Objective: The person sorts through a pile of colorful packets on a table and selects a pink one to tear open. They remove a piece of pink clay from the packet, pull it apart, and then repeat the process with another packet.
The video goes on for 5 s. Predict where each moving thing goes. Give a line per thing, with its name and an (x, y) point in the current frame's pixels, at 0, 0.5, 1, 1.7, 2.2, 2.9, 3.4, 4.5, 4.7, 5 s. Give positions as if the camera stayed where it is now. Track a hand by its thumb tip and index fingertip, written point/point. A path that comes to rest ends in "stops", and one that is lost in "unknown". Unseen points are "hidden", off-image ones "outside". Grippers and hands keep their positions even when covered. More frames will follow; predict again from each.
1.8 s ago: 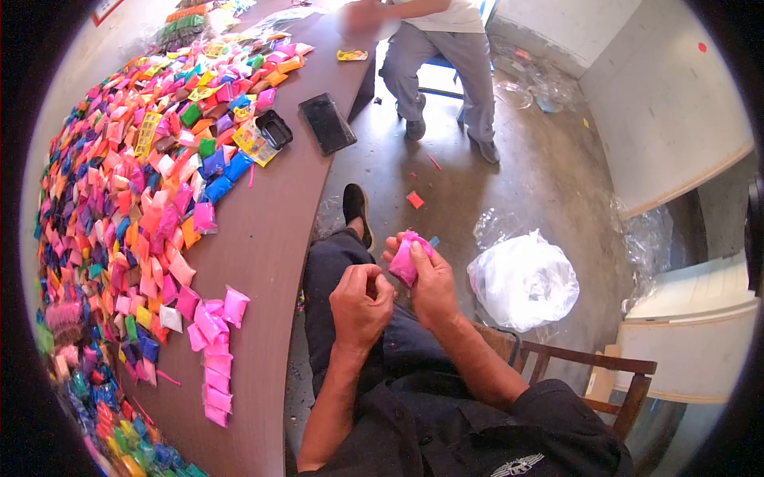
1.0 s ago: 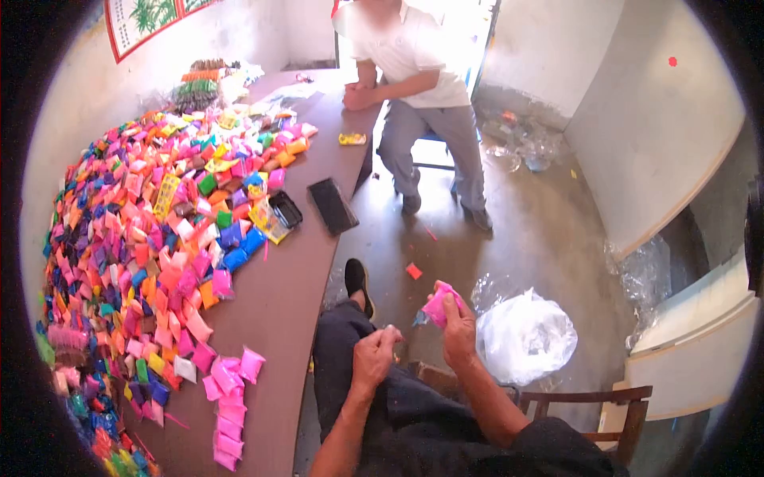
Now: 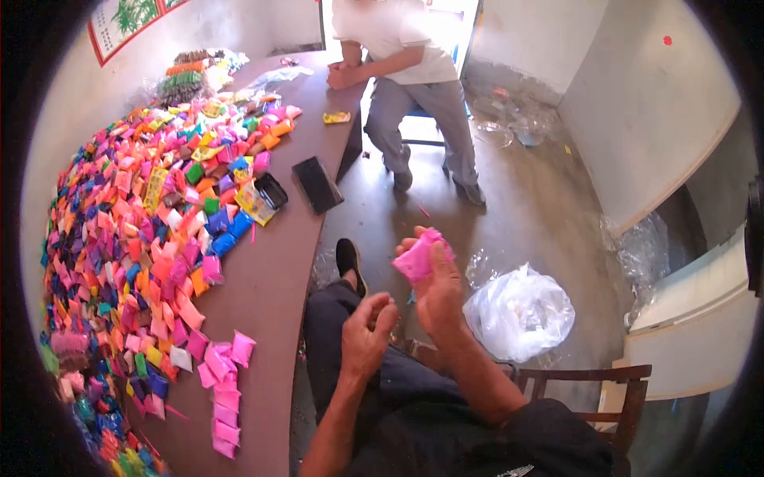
pink clay packet: (419, 256) (394, 290) (392, 291) (392, 297) (379, 306) (247, 318) (247, 305) stops
left hand: (389, 304)/(391, 299) (381, 305)/(387, 306) (382, 303)/(388, 305) (385, 319)/(389, 318) (359, 321)/(359, 330) (306, 383)/(309, 390) (347, 363)/(342, 352) (303, 377)/(286, 366) (277, 389)/(260, 384) (198, 413)/(198, 420)
right hand: (440, 243)/(420, 230) (407, 280)/(384, 270) (404, 282)/(382, 273) (409, 278)/(384, 277) (380, 287)/(357, 287) (237, 300)/(238, 284) (356, 289)/(353, 274) (365, 324)/(358, 308) (346, 330)/(339, 315) (305, 324)/(295, 309)

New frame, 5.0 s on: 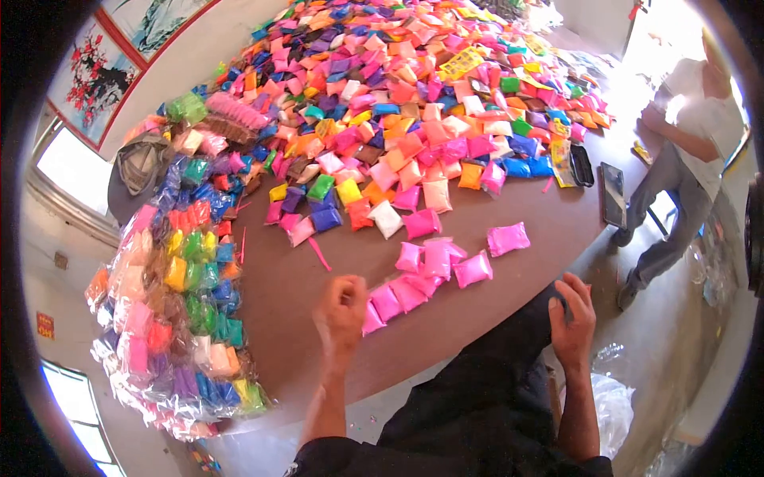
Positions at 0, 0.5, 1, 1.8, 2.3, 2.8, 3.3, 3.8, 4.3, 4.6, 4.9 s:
pink clay packet: (507, 238) (502, 241) (517, 250) (537, 305) (590, 351) (598, 363) (610, 370) (605, 366) (601, 361) stops
pink plastic clay knife: (320, 254) (314, 248) (313, 256) (387, 270) (587, 345) (608, 363) (619, 365) (618, 361) (607, 343) (607, 342) (606, 359)
left hand: (366, 284)/(355, 288) (310, 261)/(307, 263) (305, 266)/(305, 266) (390, 294)/(384, 290) (572, 349)/(575, 345) (594, 369)/(600, 366) (607, 369)/(610, 366) (604, 366)/(611, 363) (596, 352)/(598, 352) (596, 352)/(598, 352) (595, 363)/(603, 359)
right hand: (557, 303)/(560, 284) (519, 245)/(516, 224) (529, 264)/(534, 238) (539, 306)/(537, 289) (597, 349)/(600, 340) (604, 358)/(617, 350) (617, 362)/(631, 363) (612, 358)/(616, 353) (609, 358)/(603, 356) stops

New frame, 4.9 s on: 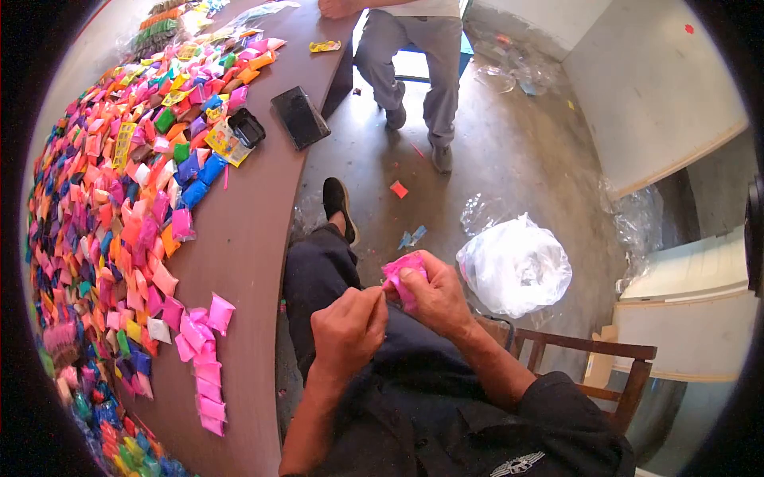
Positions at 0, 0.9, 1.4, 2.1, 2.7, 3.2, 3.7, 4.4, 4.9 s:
pink clay packet: (405, 274) (398, 280) (397, 281) (397, 282) (393, 284) (396, 278) (393, 282) (388, 270) (396, 272)
pink plastic clay knife: (387, 284) (372, 275) (381, 281) (374, 286) (374, 283) (365, 272) (374, 270) (375, 269) (378, 262)
left hand: (379, 297)/(380, 288) (368, 295)/(369, 282) (374, 299)/(372, 285) (371, 300)/(369, 289) (365, 300)/(365, 286) (361, 289)/(359, 282) (374, 286)/(370, 281) (381, 285)/(378, 284) (382, 275)/(380, 274)
right hand: (402, 268)/(391, 272) (397, 272)/(386, 276) (399, 269)/(384, 277) (388, 274)/(379, 276) (381, 282)/(375, 280) (382, 273)/(377, 273) (385, 276)/(376, 276) (385, 269)/(375, 265) (397, 261)/(384, 257)

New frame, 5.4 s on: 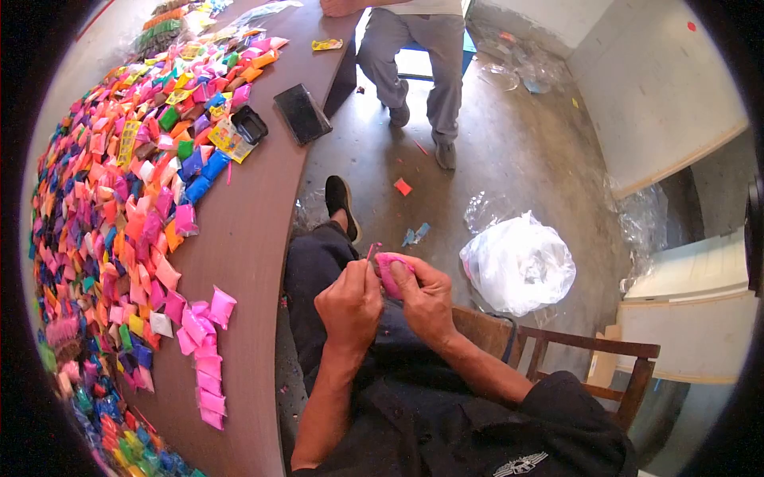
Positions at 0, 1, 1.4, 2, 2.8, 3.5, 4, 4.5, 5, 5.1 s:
pink clay packet: (393, 271) (417, 268) (412, 262) (410, 268) (442, 265) (449, 255) (404, 273) (273, 327) (225, 354) (226, 350)
pink plastic clay knife: (370, 254) (333, 228) (247, 194) (237, 209) stops
left hand: (370, 265)/(367, 270) (328, 236)/(324, 231) (255, 205)/(243, 190) (390, 267)/(387, 261) (370, 276)/(361, 245) (419, 304)/(412, 282) (342, 281)/(348, 273) (325, 304)/(325, 288) (329, 298)/(322, 283) (331, 300)/(322, 285)
right hand: (393, 262)/(382, 257) (418, 251)/(404, 247) (416, 252)/(402, 245) (404, 267)/(405, 260) (443, 255)/(440, 256) (452, 245)/(448, 243) (411, 252)/(401, 257) (268, 310)/(264, 310) (220, 354)/(221, 340) (223, 345)/(224, 331)

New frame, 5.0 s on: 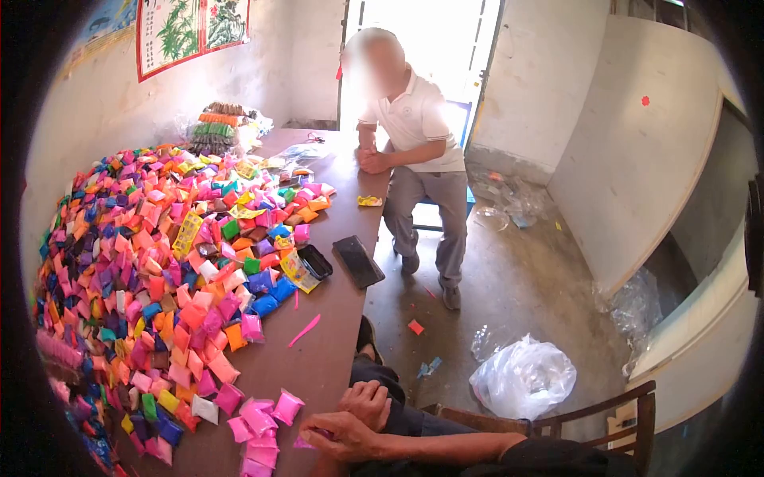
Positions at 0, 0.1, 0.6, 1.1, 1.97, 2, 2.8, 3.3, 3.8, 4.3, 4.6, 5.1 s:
right hand: (305, 438)/(303, 428) (307, 431)/(306, 421) (311, 429)/(312, 423) (311, 430)/(310, 426) (312, 431)/(311, 427) (312, 431)/(311, 427) (313, 427)/(316, 423) (312, 430)/(312, 426) (314, 424)/(318, 421) (313, 435)/(317, 430) (315, 424)/(323, 424) (314, 425)/(324, 425)

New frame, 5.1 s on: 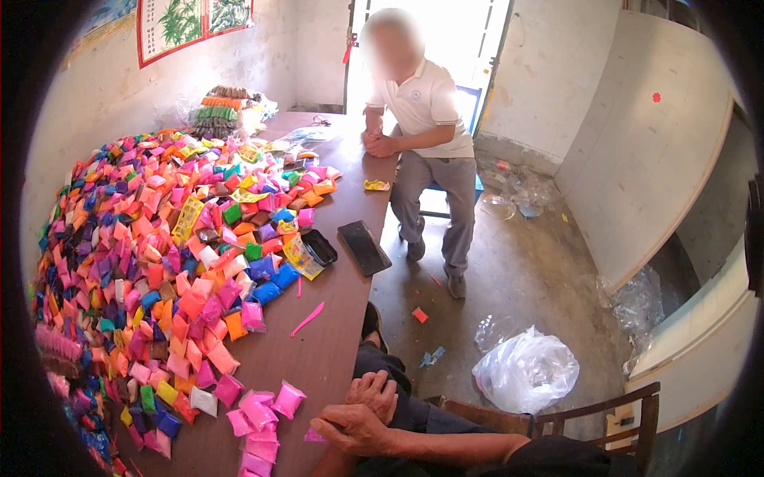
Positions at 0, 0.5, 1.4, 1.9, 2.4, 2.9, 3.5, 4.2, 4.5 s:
pink clay packet: (315, 434) (315, 433) (315, 433) (315, 433) (315, 434) (316, 434) (342, 408) (271, 383) (267, 387)
right hand: (316, 420)/(326, 419) (314, 426)/(321, 425) (315, 420)/(322, 417) (315, 426)/(321, 423) (314, 424)/(321, 422) (313, 426)/(322, 423) (346, 380)/(357, 384) (283, 400)/(276, 378) (284, 399)/(277, 383)

